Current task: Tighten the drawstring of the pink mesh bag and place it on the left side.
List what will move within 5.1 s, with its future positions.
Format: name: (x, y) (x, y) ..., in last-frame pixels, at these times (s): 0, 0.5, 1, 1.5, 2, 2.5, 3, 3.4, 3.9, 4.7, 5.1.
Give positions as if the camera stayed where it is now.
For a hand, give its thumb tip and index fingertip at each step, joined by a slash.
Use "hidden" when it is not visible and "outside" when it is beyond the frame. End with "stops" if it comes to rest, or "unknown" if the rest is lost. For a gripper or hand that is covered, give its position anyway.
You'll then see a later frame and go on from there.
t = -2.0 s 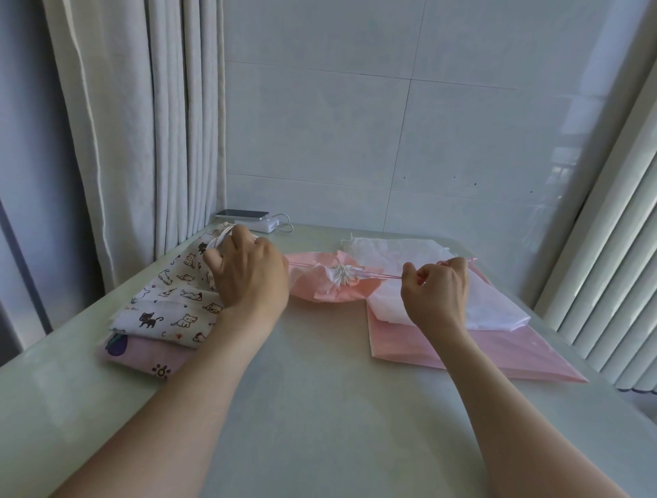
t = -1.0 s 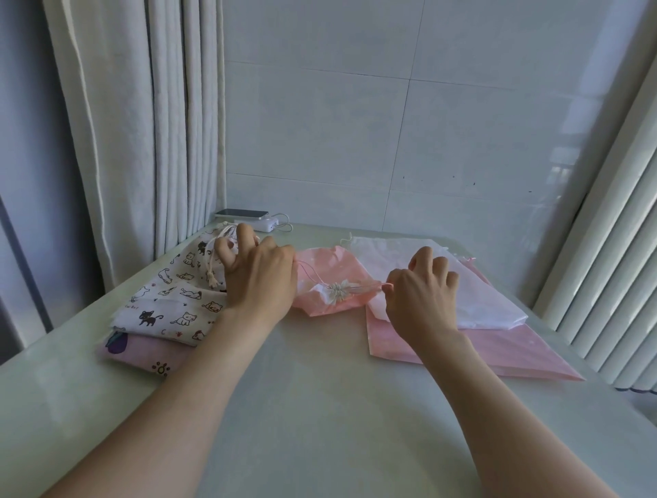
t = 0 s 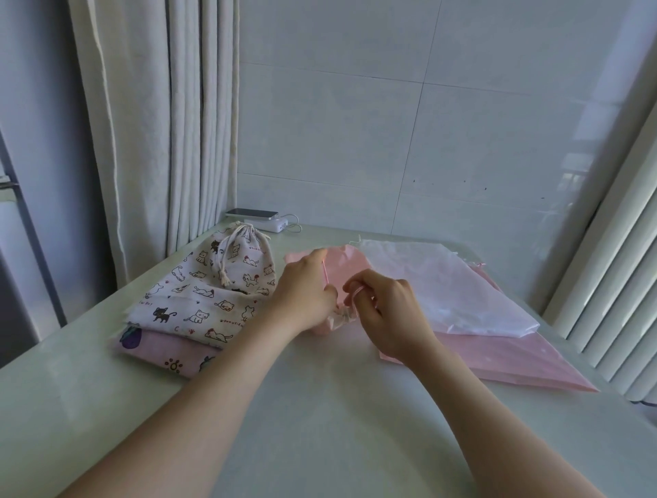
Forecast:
pink drawstring bag: (335, 277) (353, 270) (347, 274) (346, 282) (346, 284) (340, 285) (339, 289) (343, 282) (345, 282) (335, 279) (337, 280)
left hand: (326, 286)/(326, 258) (335, 299)/(336, 261) (347, 298)/(363, 254) (357, 292)/(356, 286) (349, 281)/(363, 295) (372, 288)/(370, 314) (351, 285)/(357, 291) (329, 289)/(342, 283) (338, 254)/(334, 281) (352, 252)/(359, 291) (343, 279)/(341, 296)
right hand: (363, 288)/(347, 292) (370, 305)/(349, 310) (366, 295)/(353, 300) (386, 276)/(380, 275) (411, 270)/(390, 258) (372, 270)/(372, 246) (355, 288)/(352, 280) (368, 278)/(363, 284) (367, 268)/(361, 276) (359, 268)/(351, 279) (372, 274)/(359, 272)

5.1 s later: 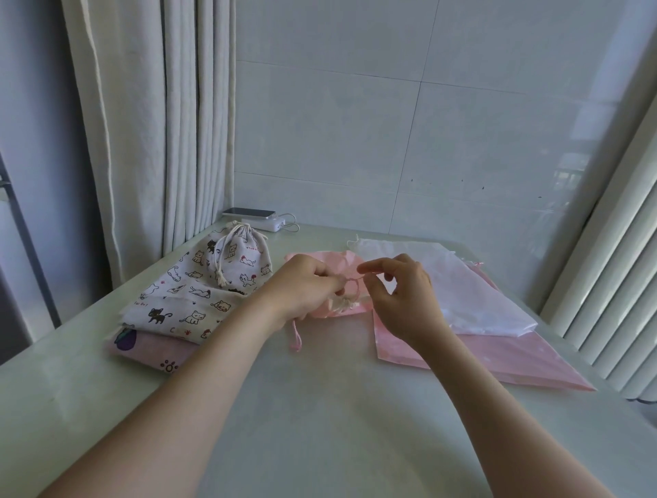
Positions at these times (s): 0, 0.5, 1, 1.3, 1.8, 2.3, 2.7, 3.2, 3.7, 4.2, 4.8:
pink drawstring bag: (335, 280) (349, 265) (357, 273) (358, 271) (360, 286) (364, 291) (362, 287) (367, 285) (366, 283) (355, 286) (358, 284)
left hand: (341, 279)/(339, 296) (330, 271)/(327, 288) (339, 273)/(335, 285) (328, 276)/(328, 285) (339, 259)/(328, 284) (348, 250)/(350, 270) (337, 248)/(337, 270) (345, 269)/(345, 287) (357, 279)/(353, 288) (343, 282)/(346, 292) (358, 306)/(355, 320)
right hand: (370, 274)/(357, 272) (370, 289)/(364, 294) (364, 274)/(371, 281) (370, 278)/(377, 289) (374, 280)/(382, 288) (367, 287)/(379, 292) (352, 294)/(358, 300) (360, 278)/(347, 284) (367, 282)/(367, 290) (377, 289)/(368, 284) (392, 257)/(388, 243)

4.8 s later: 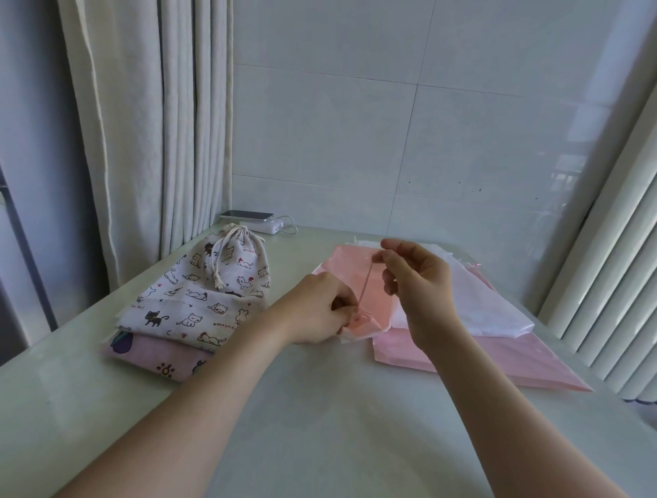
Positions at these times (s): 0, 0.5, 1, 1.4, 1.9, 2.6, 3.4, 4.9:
pink drawstring bag: (355, 285) (357, 286) (355, 282) (353, 282) (353, 284) (354, 288) (347, 288) (370, 255)
left hand: (355, 308)/(352, 321) (345, 284)/(349, 300) (348, 287)/(354, 300) (349, 309)/(348, 284) (331, 282)/(344, 278) (350, 279)/(348, 276) (314, 250)/(306, 253) (328, 259)/(327, 265)
right hand: (388, 258)/(384, 244) (350, 300)/(348, 279) (350, 292)/(343, 291) (363, 299)/(351, 299) (351, 287)/(347, 294) (360, 275)/(353, 285) (352, 296)/(346, 293) (421, 253)/(426, 220)

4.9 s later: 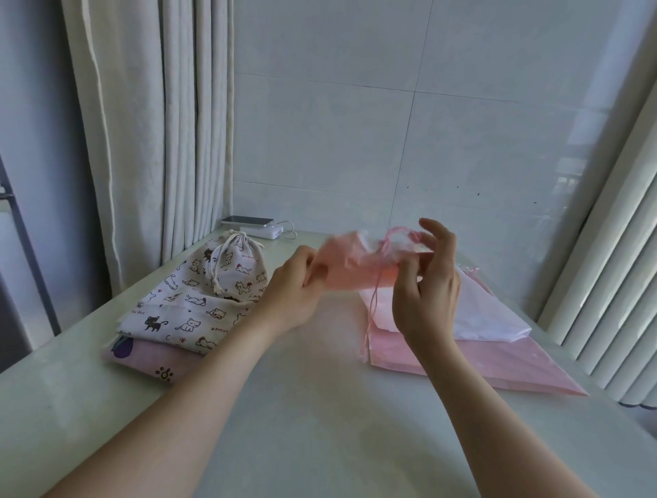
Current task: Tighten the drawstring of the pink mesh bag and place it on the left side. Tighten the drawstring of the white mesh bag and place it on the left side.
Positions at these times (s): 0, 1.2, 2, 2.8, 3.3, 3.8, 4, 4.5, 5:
pink drawstring bag: (364, 261) (253, 278) (193, 296) stops
white mesh drawstring bag: (460, 302) (460, 302) (460, 302) (460, 302) (416, 284) (397, 278) (383, 267) (367, 276) (379, 272)
left hand: (324, 264)/(323, 270) (228, 217)/(209, 188) (232, 281)/(200, 263) (329, 281)/(332, 283) (324, 306)/(331, 311) (326, 286)/(316, 263) (317, 271)/(271, 230) (311, 253)/(302, 237) (354, 292)/(357, 279)
right hand: (416, 259)/(420, 226) (298, 279)/(317, 251) (251, 298)/(268, 281) (374, 302)/(379, 301) (397, 306)/(391, 297) (416, 280)/(405, 269) (430, 277)/(421, 266) (417, 299)/(421, 274) (436, 311)/(426, 290)

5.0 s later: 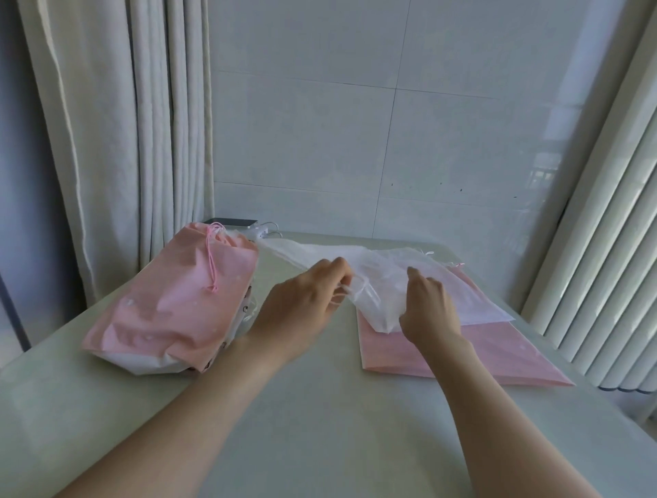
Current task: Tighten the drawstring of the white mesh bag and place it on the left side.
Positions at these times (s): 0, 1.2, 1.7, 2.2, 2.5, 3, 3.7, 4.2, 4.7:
white mesh drawstring bag: (364, 275) (373, 270) (350, 273) (340, 273) (333, 271) (332, 271) (332, 275) stops
left hand: (341, 293)/(344, 280) (284, 282)/(289, 279) (280, 261)/(297, 275) (251, 230)/(249, 251) (246, 237)/(241, 245) (224, 249)/(225, 250) (246, 242)/(248, 247) (285, 275)/(277, 280) (258, 267)/(252, 278)
right hand: (424, 309)/(413, 288) (435, 270)/(427, 273) (400, 289)/(409, 301) (420, 301)/(416, 285) (401, 303)/(393, 300) (429, 267)/(442, 278) (421, 270)/(408, 288) (409, 288)/(410, 312) (417, 280)/(421, 309)

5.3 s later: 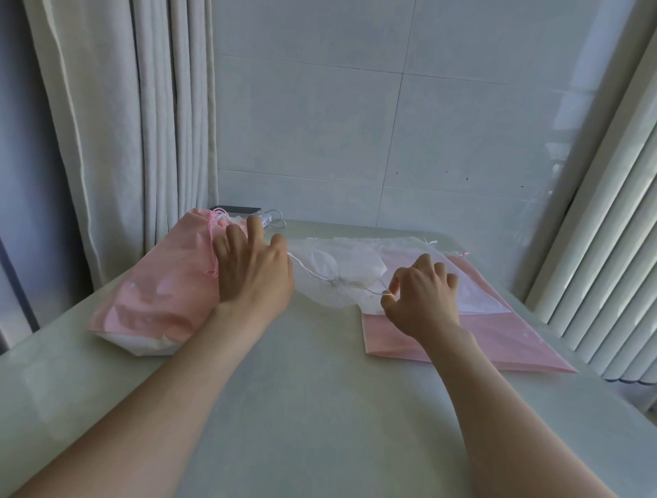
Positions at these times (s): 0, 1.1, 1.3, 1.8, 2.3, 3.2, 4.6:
left hand: (267, 265)/(265, 264) (329, 277)/(339, 223) (326, 282)/(333, 228) (325, 281)/(333, 225) (337, 293)/(341, 216) (350, 286)/(360, 291) (326, 274)/(331, 269)
right hand: (389, 293)/(396, 295) (368, 274)/(363, 269) (342, 290)/(338, 287) (352, 288)/(340, 292) (345, 264)/(338, 269) (384, 248)/(366, 238) (347, 258)/(338, 273)

